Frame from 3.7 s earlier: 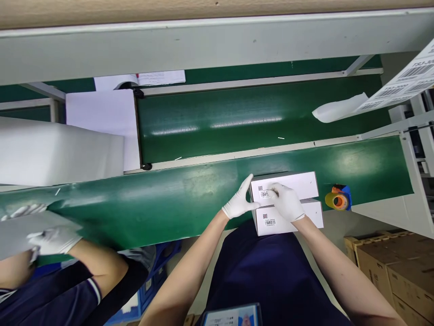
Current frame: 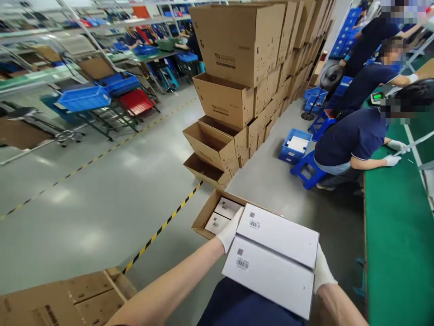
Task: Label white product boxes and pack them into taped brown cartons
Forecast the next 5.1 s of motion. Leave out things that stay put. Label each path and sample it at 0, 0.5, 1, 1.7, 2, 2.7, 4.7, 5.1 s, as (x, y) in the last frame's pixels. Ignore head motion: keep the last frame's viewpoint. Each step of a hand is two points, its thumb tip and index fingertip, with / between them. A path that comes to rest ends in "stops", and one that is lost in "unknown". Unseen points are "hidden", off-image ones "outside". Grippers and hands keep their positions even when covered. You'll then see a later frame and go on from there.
pair of white product boxes: (273, 256) (269, 242) (273, 236) (267, 227) (267, 227) (267, 227) hidden hidden
brown cardboard carton: (220, 216) (220, 216) (220, 216) (249, 222) (250, 221) (251, 218) hidden (252, 224)
right hand: (306, 237)/(292, 243) (306, 226)/(297, 236) (285, 237)/(286, 231) (300, 258)/(304, 259) (300, 262)/(305, 266) (273, 241)/(278, 241) unknown

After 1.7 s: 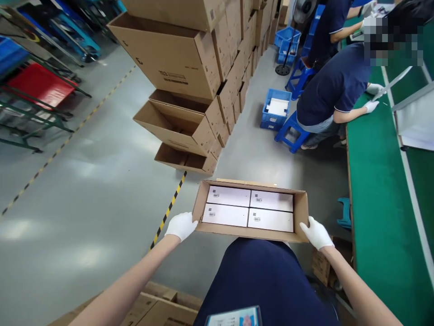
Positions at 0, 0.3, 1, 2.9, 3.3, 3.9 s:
brown cardboard carton: (251, 210) (251, 209) (251, 204) hidden (252, 205) (240, 209)
blue and orange tape dispenser with yellow roll: hidden hidden hidden hidden (367, 260) (251, 200)
left hand: (196, 221)/(192, 221) (196, 222)/(190, 221) (224, 181)/(226, 188) unknown
right hand: (304, 223)/(307, 222) (304, 227)/(308, 228) (276, 214)/(280, 212) unknown

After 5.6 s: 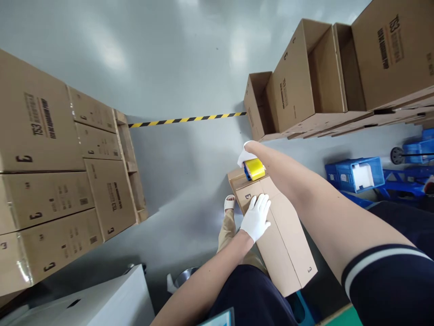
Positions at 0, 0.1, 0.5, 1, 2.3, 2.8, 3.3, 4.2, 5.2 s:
brown cardboard carton: (277, 234) (277, 235) (277, 237) (273, 222) (297, 251) (296, 253) (294, 255) (281, 234) (280, 240)
blue and orange tape dispenser with yellow roll: hidden (254, 170) (283, 232) outside (297, 292) (317, 307) outside (327, 293) outside
left hand: (270, 222)/(271, 201) (270, 222)/(271, 201) (269, 220)/(269, 202) (269, 224)/(264, 202) (304, 304)/(310, 301) unknown

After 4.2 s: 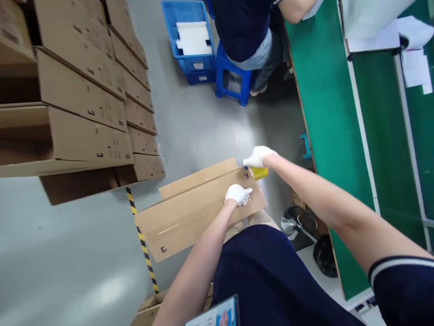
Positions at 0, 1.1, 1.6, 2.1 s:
brown cardboard carton: (200, 213) (209, 211) (192, 218) (199, 212)
blue and orange tape dispenser with yellow roll: (257, 169) (260, 249) (181, 177) (192, 207)
left hand: (253, 190)/(248, 198) (205, 217)/(194, 227) (188, 216)/(183, 225) (194, 215)/(182, 224)
right hand: (245, 167)/(252, 165) (252, 239)/(257, 237) (163, 174)/(177, 174) (179, 205)/(192, 201)

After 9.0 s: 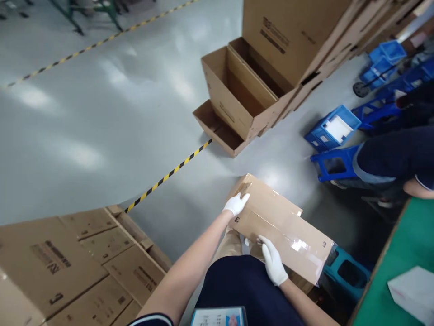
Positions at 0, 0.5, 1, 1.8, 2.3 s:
brown cardboard carton: (281, 231) (282, 232) (289, 247) (314, 271) (309, 270)
left hand: (246, 195)/(240, 193) (304, 235)/(297, 221) (319, 238)/(315, 227) (322, 275)/(320, 276) (330, 274)/(324, 270)
right hand: (262, 247)/(257, 239) (288, 266)/(273, 258) unknown

